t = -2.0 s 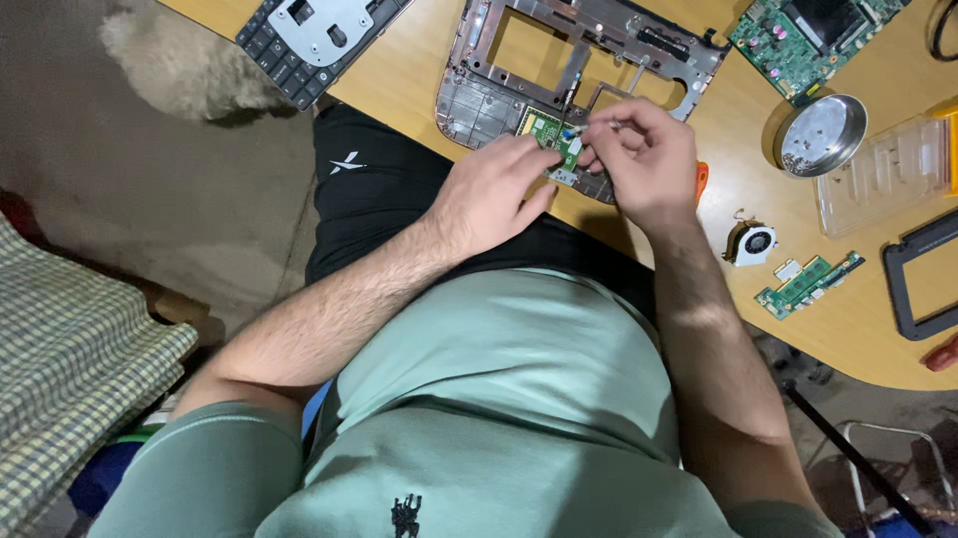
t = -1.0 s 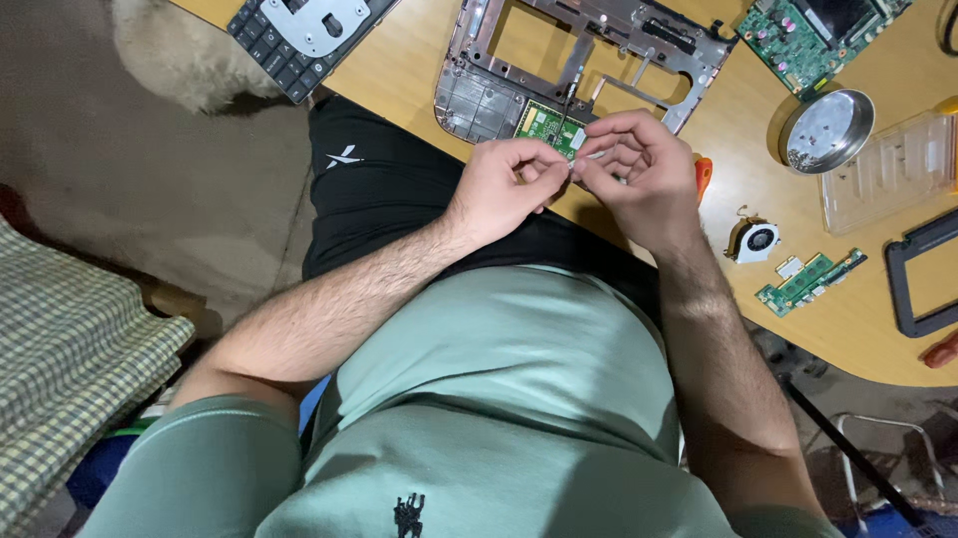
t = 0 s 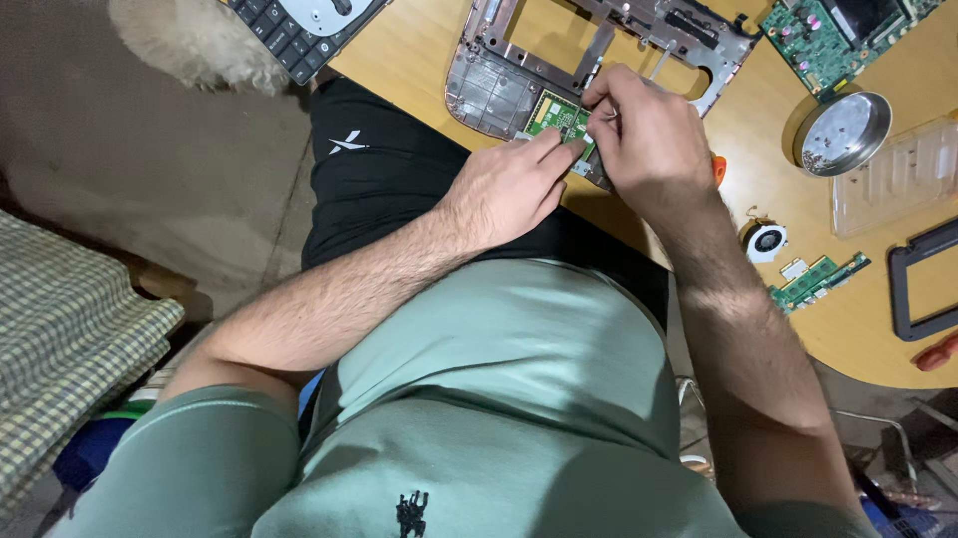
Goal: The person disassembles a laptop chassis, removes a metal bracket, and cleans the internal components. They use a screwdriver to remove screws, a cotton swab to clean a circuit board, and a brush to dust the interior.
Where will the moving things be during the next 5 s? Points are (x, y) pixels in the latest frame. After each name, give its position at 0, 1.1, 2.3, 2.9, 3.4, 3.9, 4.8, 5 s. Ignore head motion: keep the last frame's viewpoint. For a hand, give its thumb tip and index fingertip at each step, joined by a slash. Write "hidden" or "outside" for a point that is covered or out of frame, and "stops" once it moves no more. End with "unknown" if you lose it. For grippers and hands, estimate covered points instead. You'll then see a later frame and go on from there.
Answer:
right hand: (605, 119)/(591, 101) (593, 126)/(592, 116) (600, 113)/(603, 91) (597, 105)/(603, 67) (601, 110)/(604, 89) (615, 98)/(606, 74) (611, 96)/(607, 82) (608, 94)/(603, 82)

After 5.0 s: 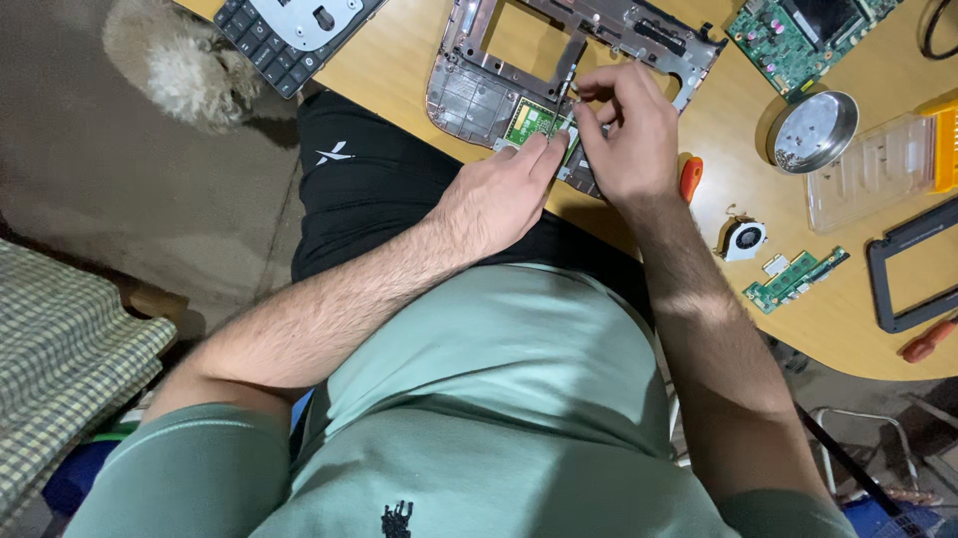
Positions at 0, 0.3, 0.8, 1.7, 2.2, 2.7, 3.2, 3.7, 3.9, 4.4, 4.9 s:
short white ribbon cable: (570, 115) (568, 113) (564, 109) (581, 96) (581, 92) (575, 95) (590, 193) (580, 308) (584, 326) (593, 353) (591, 357)
left hand: (536, 183)/(560, 133) (533, 187)/(558, 135) (531, 193)/(559, 136) (537, 186)/(560, 134) (541, 203)/(558, 144) (543, 193)/(548, 160) (584, 220)/(581, 186) (578, 318)/(583, 301) (582, 331)/(586, 319) (588, 364)/(603, 340) (580, 364)/(597, 342)
right hand: (585, 102)/(580, 90) (573, 103)/(569, 93) (575, 121)/(579, 88) (619, 73)/(620, 58) (574, 104)/(585, 89) (569, 103)/(569, 88) (595, 174)/(611, 170) (591, 324)/(624, 330) (591, 343)/(606, 334) (592, 369)/(614, 375) (593, 374)/(608, 383)

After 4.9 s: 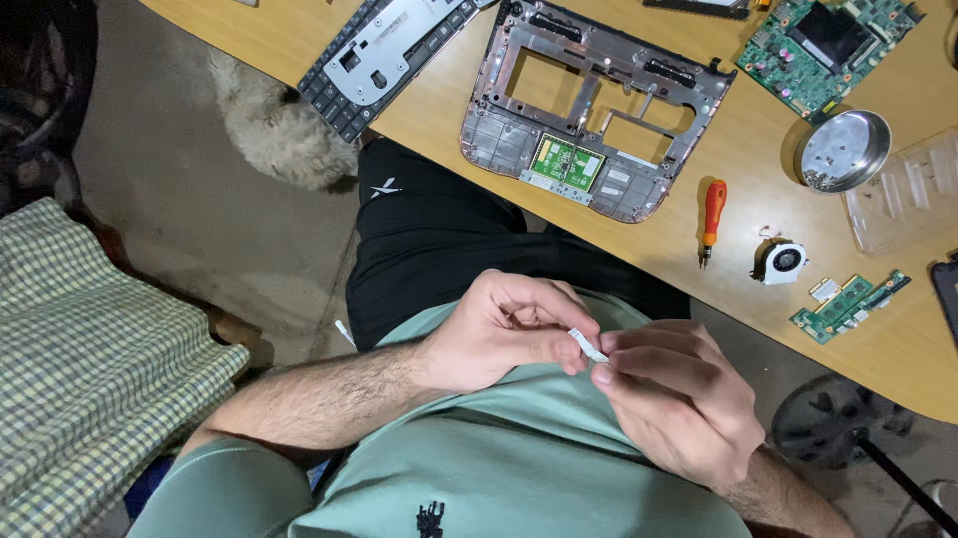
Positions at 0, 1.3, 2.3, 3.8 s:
short white ribbon cable: (587, 347) (563, 351) hidden hidden
left hand: (577, 354)/(593, 333) (574, 333)/(568, 336) outside/(359, 7) (571, 199)/(580, 189)
right hand: (592, 366)/(599, 367) (599, 341)/(608, 334) (558, 264)/(564, 271) (731, 315)/(723, 331)

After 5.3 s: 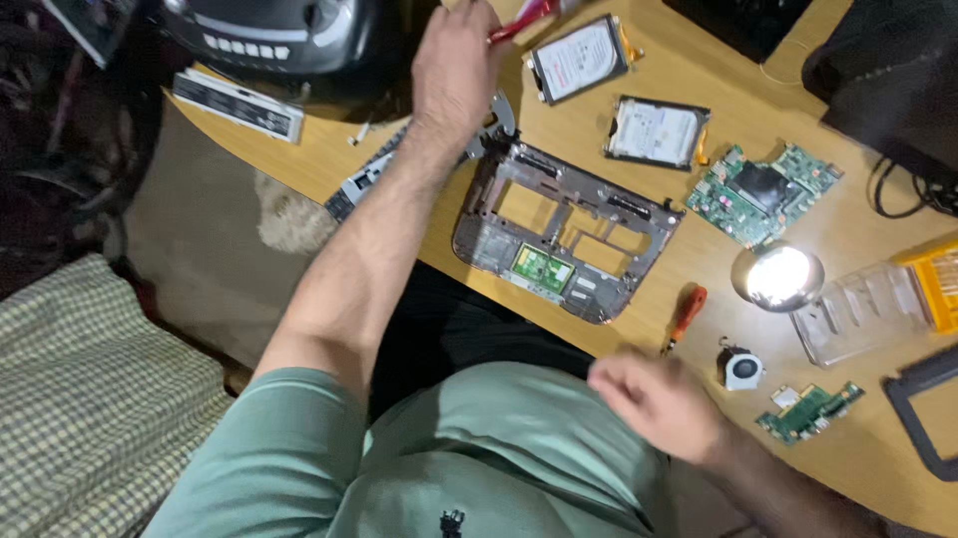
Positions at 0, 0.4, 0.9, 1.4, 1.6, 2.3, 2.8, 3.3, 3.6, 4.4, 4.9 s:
red-handled paintbrush: (527, 18) (577, 197) (602, 294) (602, 311) (603, 313) (629, 293) (593, 283) (554, 268) (606, 289) (602, 277) (614, 314)
left hand: (512, 48)/(495, 30) (530, 256)/(518, 249) (532, 280)/(548, 249) (533, 241)/(552, 234) (515, 251)/(554, 232) (533, 259)/(542, 262) (520, 284)/(517, 289) (515, 299)/(511, 296) (542, 286)/(534, 273) (528, 287)/(527, 258) (530, 281)/(531, 260)
right hand: (599, 385)/(597, 385) (526, 234)/(531, 206) (615, 275)/(610, 273) (623, 291)/(617, 290) (628, 286)/(624, 289) (654, 276)/(652, 273) (602, 278)/(607, 270) (557, 276)/(560, 271) (617, 275)/(616, 277) (644, 269)/(636, 262) (589, 272)/(572, 264)

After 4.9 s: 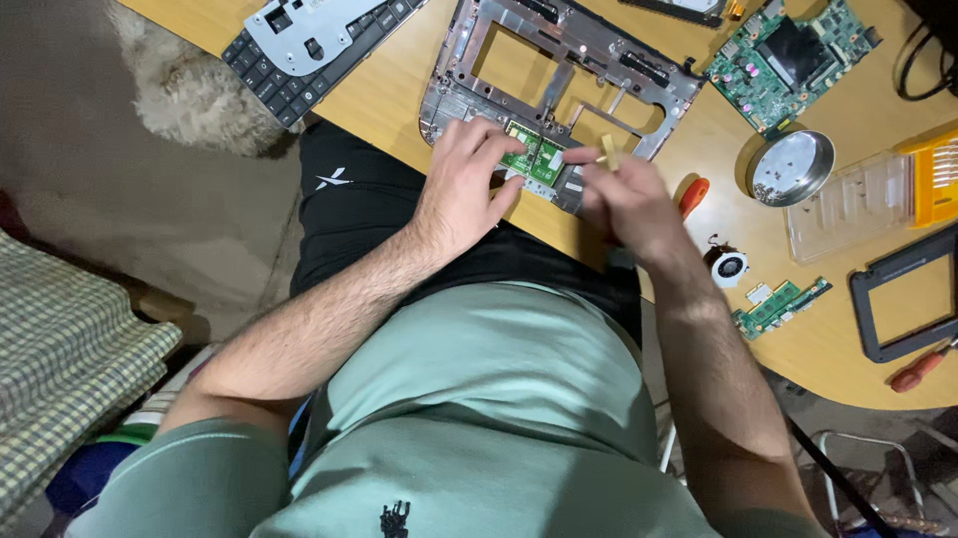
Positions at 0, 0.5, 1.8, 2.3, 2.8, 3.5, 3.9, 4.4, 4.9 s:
red-handled paintbrush: (614, 217) (588, 221) (569, 150) (577, 180) (551, 158) (581, 179) (539, 157) (544, 152) (575, 187)
left hand: (516, 179)/(521, 150) (515, 180)/(523, 144) (510, 200)/(520, 183) (501, 197)/(518, 180) (502, 201)/(516, 180) stops
right hand: (592, 165)/(568, 156) (564, 167)/(543, 148) (579, 168)/(563, 148) (570, 187)/(569, 185) (555, 172)/(555, 174) (565, 180)/(590, 185) (542, 172)/(538, 173) (560, 154)/(551, 158) (565, 179)/(561, 171)

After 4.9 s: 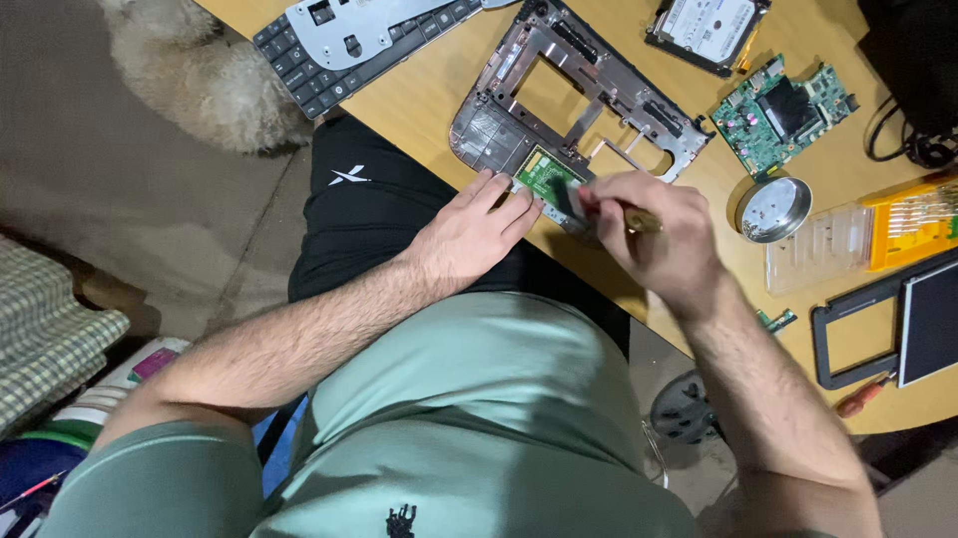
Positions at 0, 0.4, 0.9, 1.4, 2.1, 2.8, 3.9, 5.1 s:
red-handled paintbrush: (602, 208) (599, 221) (603, 214) (622, 225) (704, 363) (694, 287) (660, 215) (617, 198)
left hand: (523, 217)/(535, 201) (523, 218)/(535, 203) (525, 216)/(534, 203) (527, 218)/(538, 199) (546, 228)/(547, 209) (547, 229)/(566, 185) (559, 224)/(575, 163) (559, 221)/(573, 161)
right hand: (593, 199)/(590, 192) (583, 219)/(599, 222) (583, 212)/(614, 208) (623, 197)/(630, 209) (745, 340)/(725, 330) (709, 273)/(752, 237) (598, 205)/(612, 195) (590, 174)/(611, 178)

